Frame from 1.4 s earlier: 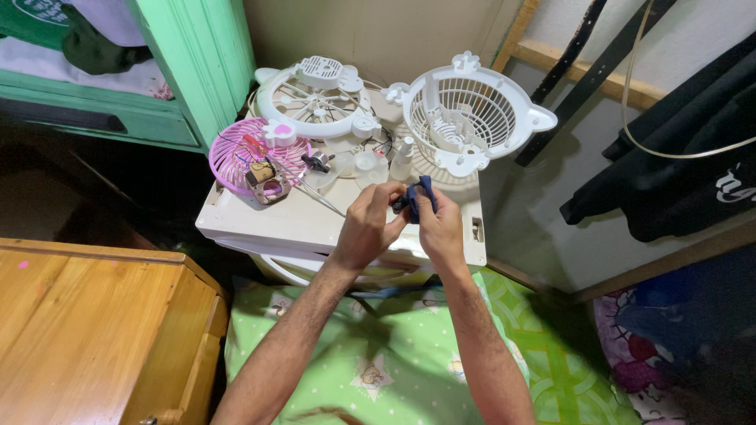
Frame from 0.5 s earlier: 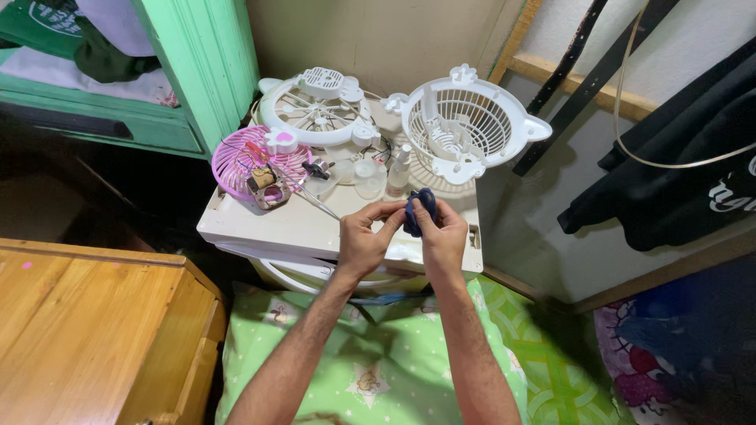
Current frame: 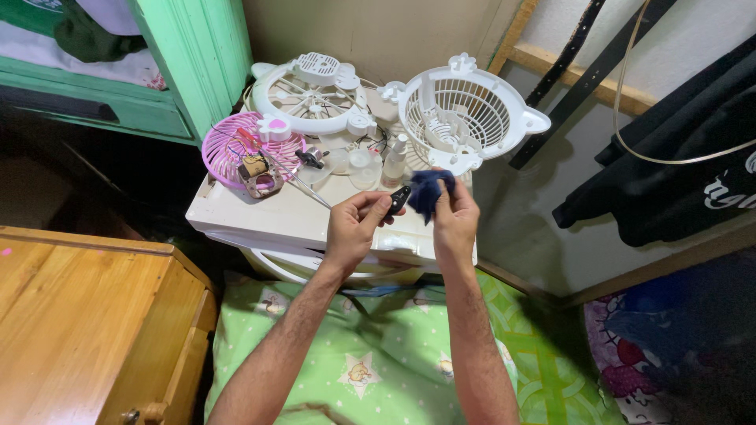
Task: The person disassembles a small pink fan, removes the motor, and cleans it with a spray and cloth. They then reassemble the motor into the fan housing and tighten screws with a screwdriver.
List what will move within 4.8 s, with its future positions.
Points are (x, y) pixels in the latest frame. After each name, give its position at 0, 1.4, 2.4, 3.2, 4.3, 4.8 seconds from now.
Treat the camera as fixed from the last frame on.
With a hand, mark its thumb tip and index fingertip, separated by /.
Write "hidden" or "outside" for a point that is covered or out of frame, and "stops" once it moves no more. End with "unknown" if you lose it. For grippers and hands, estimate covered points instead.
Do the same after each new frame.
dark blue cloth: (429, 191) (401, 203) (397, 217) (389, 221) (388, 224) (410, 212)
black bearing bracket: (398, 199) (392, 215) (386, 217) (394, 210) hidden (420, 224)
left hand: (386, 202)/(395, 198) (387, 211)/(366, 203) (392, 222)/(393, 210) (384, 220)/(393, 209) (381, 216)/(390, 221) (403, 212)/(410, 203)
right hand: (440, 183)/(433, 172) (405, 200)/(390, 209) (401, 217)/(402, 204) (395, 218)/(398, 211) (393, 242)/(398, 224) (423, 235)/(421, 222)

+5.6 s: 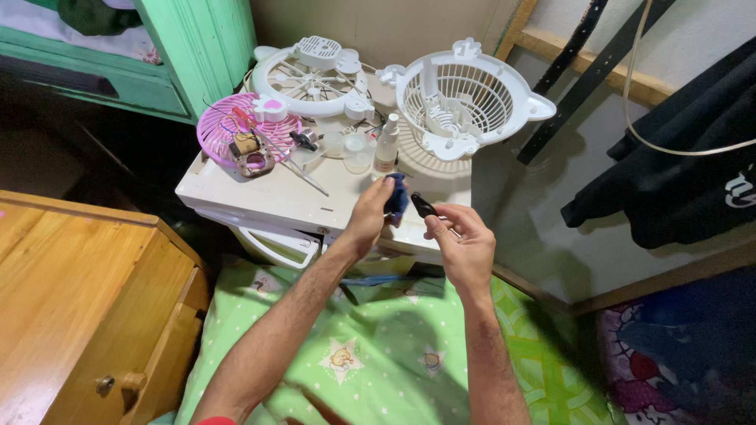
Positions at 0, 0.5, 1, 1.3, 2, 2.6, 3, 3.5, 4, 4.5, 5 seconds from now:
dark blue cloth: (396, 197) (415, 205) (413, 205) (394, 203) (418, 200) (393, 181) (380, 204) (350, 203) stops
black bearing bracket: (423, 207) (416, 219) (415, 220) (421, 210) (431, 206) (419, 197) (403, 193) (362, 186) (319, 177) (295, 154) (267, 126)
fan motor stator with coil: (250, 153) (250, 153) (250, 153) (250, 153) (250, 153) (250, 153) (250, 153) (250, 153) (250, 153) (246, 134) (202, 104)
left hand: (388, 178)/(404, 186) (416, 199)/(410, 216) (412, 194)/(408, 218) (386, 177)/(402, 199) (419, 202)/(419, 201) (391, 188)/(385, 181) (374, 219)/(376, 180) (288, 185)/(285, 140) (263, 176)/(252, 120) (260, 153)/(245, 113) (208, 106)/(200, 88)
right hand: (429, 219)/(432, 208) (426, 224)/(438, 223) (425, 223)/(432, 220) (436, 217)/(439, 213) (418, 224)/(439, 189) (432, 201)/(434, 190) (417, 196)/(420, 188) (368, 186)/(369, 174) (328, 171)/(327, 163) (306, 144)/(303, 140) (278, 115)/(271, 107)

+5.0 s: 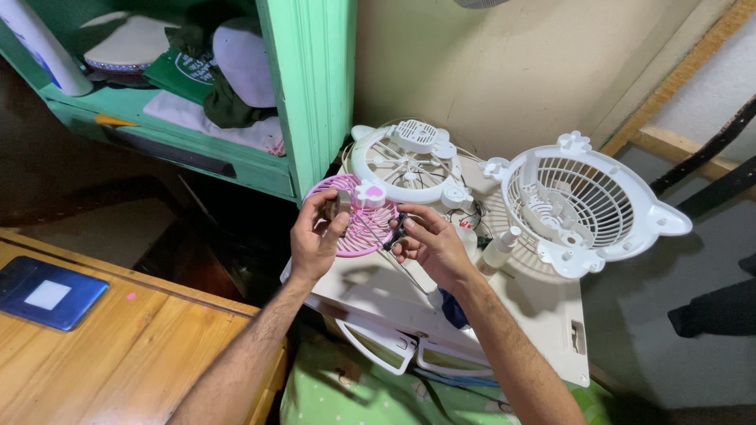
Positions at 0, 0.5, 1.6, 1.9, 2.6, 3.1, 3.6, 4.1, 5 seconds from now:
black bearing bracket: (396, 233) (372, 218) (354, 220) (355, 222) (356, 222) (356, 222) (354, 217) (353, 222) (350, 223)
left hand: (346, 214)/(336, 192) (318, 201)/(346, 201) (317, 210)/(344, 204) (324, 213)/(344, 205) (328, 212)/(343, 204) (328, 212)/(345, 205) (338, 212)/(346, 197) (361, 226)/(347, 199) (359, 227)/(346, 201)
right hand: (410, 224)/(400, 212) (386, 210)/(377, 200) (364, 215)/(358, 203) stops

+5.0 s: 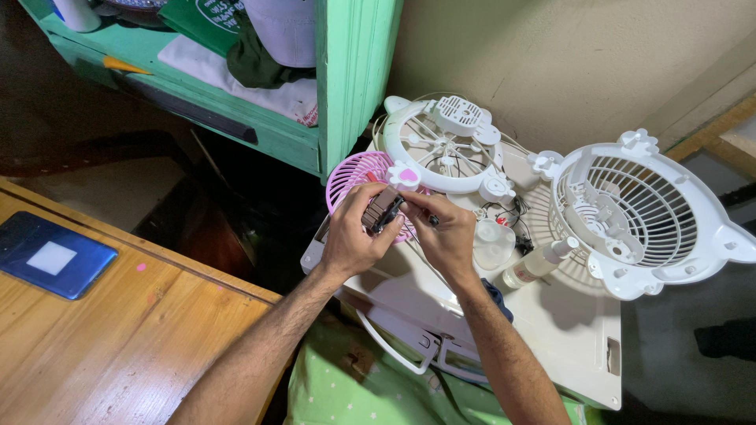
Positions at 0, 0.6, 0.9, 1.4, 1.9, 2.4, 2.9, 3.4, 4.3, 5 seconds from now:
black bearing bracket: (389, 214) (379, 206) (372, 201) (359, 191) (357, 185) (363, 186) (368, 190) (372, 195) (372, 196) (379, 203)
red-handled screwdriver: (415, 247) (415, 247) (415, 247) (415, 247) (415, 247) (405, 238) (402, 204) (416, 222) (422, 211) (385, 158)
left hand: (399, 219)/(385, 188) (392, 210)/(379, 187) (385, 204)/(377, 188) (354, 186)/(365, 189) (347, 180)/(366, 190) (354, 183)/(369, 196) (356, 185)/(377, 198) (365, 186)/(378, 201) (358, 185)/(388, 206) (366, 192)/(389, 196)
right hand: (403, 208)/(403, 192) (425, 203)/(422, 192) (419, 209)/(417, 199) (417, 212)/(421, 208) (429, 202)/(434, 200) (404, 245)/(418, 237) (420, 218)/(423, 215) (445, 243)/(443, 228) (449, 239)/(450, 228) (393, 196)/(396, 179)

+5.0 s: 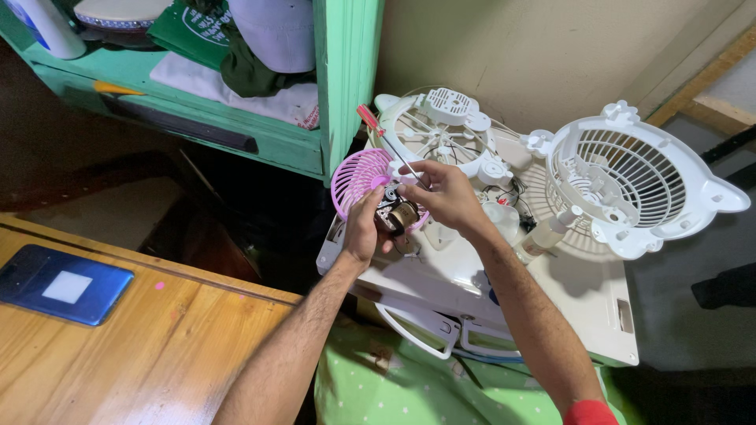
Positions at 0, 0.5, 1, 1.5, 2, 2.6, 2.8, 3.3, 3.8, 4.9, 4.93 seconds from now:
black bearing bracket: (389, 198) (377, 192) (372, 197) (376, 191) (387, 197) (400, 206) (405, 211) (405, 210) (399, 208) (404, 212) (404, 214)
red-handled screwdriver: (396, 152) (412, 156) (400, 183) (413, 163) (412, 182) (423, 189) stops
metal rotor with black bracket: (439, 210) (439, 210) (439, 210) (439, 210) (439, 210) (439, 210) (439, 210) (439, 210) (438, 208) (438, 195) (439, 194)
left hand: (376, 189)/(397, 191) (351, 180)/(396, 201) (341, 178)/(394, 201) (356, 179)/(392, 202) (395, 198)/(388, 199) (413, 213)/(393, 184) (414, 217)/(395, 189) (414, 224)/(401, 197) (410, 222)/(397, 195) (407, 228)/(400, 200) (407, 229)/(401, 200)
right hand: (401, 190)/(401, 174) (443, 167)/(435, 157) (438, 185)/(427, 179) (444, 171)/(439, 162) (432, 191)/(428, 184) (433, 195)/(429, 191) (437, 198)/(429, 190) (434, 199)/(430, 189) (428, 223)/(434, 200) (440, 202)/(451, 187) (443, 194)/(448, 184)

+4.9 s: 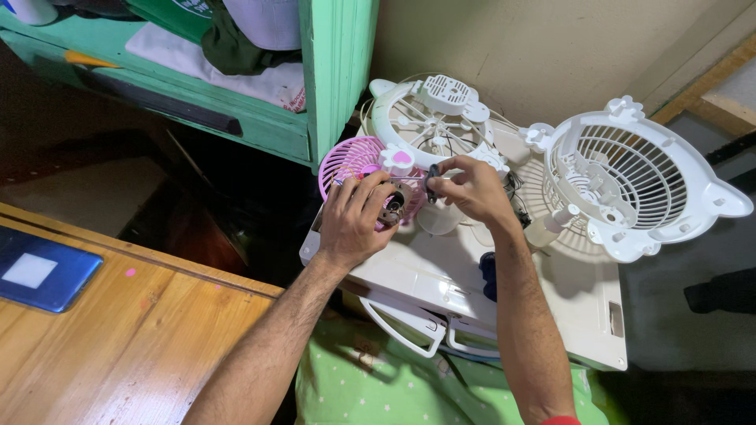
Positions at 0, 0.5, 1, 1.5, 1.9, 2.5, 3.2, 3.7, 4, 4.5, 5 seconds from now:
fan motor stator with coil: (391, 207) (388, 204) (386, 203) (385, 204) (386, 205) (388, 203) (392, 204) (403, 202) (418, 199) (432, 204) (431, 206)
metal rotor with black bracket: (431, 184) (417, 181) (409, 189) (396, 200) (394, 204) (396, 201) (395, 193) (406, 189) (420, 187) (440, 190) (440, 190)
left hand: (396, 219)/(391, 189) (412, 214)/(386, 179) (398, 201)/(388, 183) (390, 196)/(385, 179) (392, 195)/(386, 177) (395, 198)/(386, 177) (405, 217)/(386, 180) (415, 220)/(402, 178) (427, 220)/(420, 177) (427, 224)/(445, 184) (434, 220)/(447, 178)
right hand: (435, 184)/(442, 174) (446, 156)/(420, 171) (422, 171)/(422, 174) (400, 191)/(404, 182) (395, 195)/(400, 186) (396, 196)/(399, 184) (408, 218)/(393, 176) (419, 208)/(411, 171) (434, 211)/(426, 171) (458, 188)/(445, 175) (457, 189)/(447, 184)

